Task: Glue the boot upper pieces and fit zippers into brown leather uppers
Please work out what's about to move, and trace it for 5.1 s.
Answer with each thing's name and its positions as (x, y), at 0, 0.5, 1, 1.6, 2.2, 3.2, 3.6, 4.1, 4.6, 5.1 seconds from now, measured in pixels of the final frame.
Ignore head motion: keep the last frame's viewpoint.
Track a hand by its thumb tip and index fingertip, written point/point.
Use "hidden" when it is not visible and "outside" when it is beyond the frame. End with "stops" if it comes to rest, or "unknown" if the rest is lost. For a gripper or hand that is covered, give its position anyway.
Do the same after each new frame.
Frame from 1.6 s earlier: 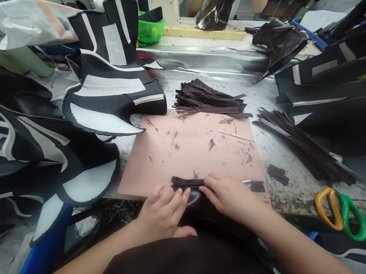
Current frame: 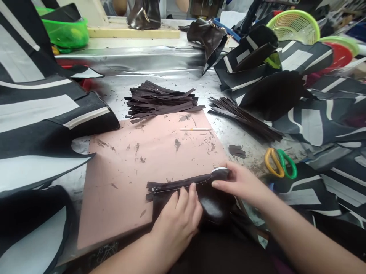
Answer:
brown leather boot upper: (209, 205) (213, 205) (217, 208) (210, 221) (217, 215) (214, 216) (214, 215) (216, 207) (208, 195) (221, 214)
dark brown zipper: (189, 182) (188, 181) (185, 181) (179, 182) (177, 186) (172, 187) (172, 186) (175, 187) (163, 189) (172, 198)
yellow and green scissors: (278, 161) (278, 161) (278, 161) (278, 161) (270, 156) (240, 211) (239, 208) (256, 170) (266, 150) (269, 157)
left hand: (200, 223)/(197, 196) (200, 228)/(205, 193) (209, 228)/(212, 192) (234, 210)/(219, 181) (222, 192)/(220, 176) (215, 193)/(218, 182) (216, 193)/(218, 182) (215, 191)/(219, 180) (205, 182)/(202, 172) (221, 186)/(224, 183)
right hand: (214, 182)/(216, 177) (219, 180)/(223, 187) (219, 179)/(222, 182) (225, 181)/(222, 184) (276, 167)/(284, 152) (231, 212)/(222, 200) (231, 208)/(223, 205) (259, 174)/(256, 158) (270, 156)/(271, 147) (231, 180)/(230, 182)

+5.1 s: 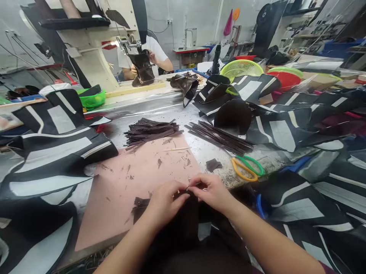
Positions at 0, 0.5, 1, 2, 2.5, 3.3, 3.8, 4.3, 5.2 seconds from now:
brown leather boot upper: (182, 217) (178, 228) (171, 246) (142, 192) (146, 181) (149, 193) (154, 200) (156, 200) (162, 199)
dark brown zipper: (143, 202) (136, 214) hidden hidden hidden hidden hidden hidden hidden
left hand: (185, 194)/(189, 192) (182, 203)/(185, 203) (169, 224)/(169, 220) (129, 236)/(131, 237) (139, 221)/(139, 225) (129, 244)/(134, 231) (130, 257)/(136, 245) (132, 255)/(136, 245) (135, 251)/(141, 239)
right hand: (189, 188)/(189, 189) (194, 191)/(193, 195) (189, 255)/(186, 247) (171, 202)/(169, 198) (135, 225)/(131, 228) (135, 204)/(140, 204) (134, 217)/(138, 223) (136, 216)/(141, 223) (152, 202)/(158, 195)

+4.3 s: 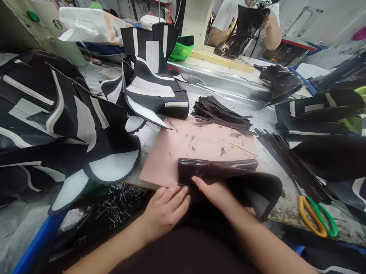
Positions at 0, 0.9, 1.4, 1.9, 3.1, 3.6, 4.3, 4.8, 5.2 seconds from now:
brown leather boot upper: (223, 177) (225, 179) (223, 177) (224, 173) (221, 166) (218, 164) (219, 163) (214, 164) (229, 170)
dark brown zipper: hidden hidden hidden hidden (194, 180) (195, 181) (199, 178) (194, 178) (220, 177)
thin white and yellow marking pen: (242, 149) (242, 149) (242, 149) (242, 149) (242, 149) (242, 149) (242, 149) (242, 149) (270, 144)
left hand: (183, 203)/(188, 199) (186, 202)/(191, 197) (197, 204)/(198, 193) (206, 200)/(208, 192) (222, 204)/(226, 184) (231, 207)/(233, 185) (235, 204)/(234, 184) (230, 201)/(231, 184) (218, 198)/(225, 188)
right hand: (194, 176)/(195, 184) (212, 174)/(213, 171) unknown

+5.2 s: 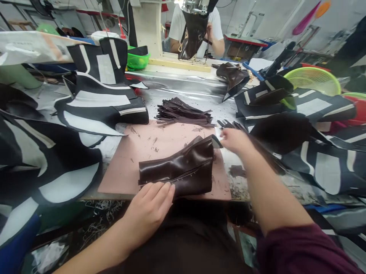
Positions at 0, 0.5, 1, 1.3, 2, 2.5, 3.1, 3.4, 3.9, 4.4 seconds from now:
dark brown zipper: (174, 178) (169, 183) stops
thin white and yellow marking pen: (220, 137) (191, 171) (181, 182) (181, 182) (182, 182) (182, 181) (183, 181) (189, 178) stops
left hand: (173, 199)/(178, 188) (160, 202)/(169, 191) stops
right hand: (213, 142)/(215, 139) (174, 174)/(173, 181) (169, 180)/(169, 186) (169, 180)/(169, 186) (169, 182)/(171, 189) (169, 181)/(170, 188) (170, 180)/(169, 186) (173, 178)/(173, 185) stops

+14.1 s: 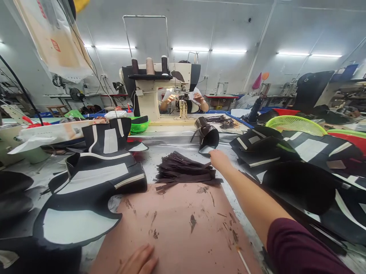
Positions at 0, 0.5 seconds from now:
right hand: (213, 157)/(210, 156) (214, 137)/(213, 137)

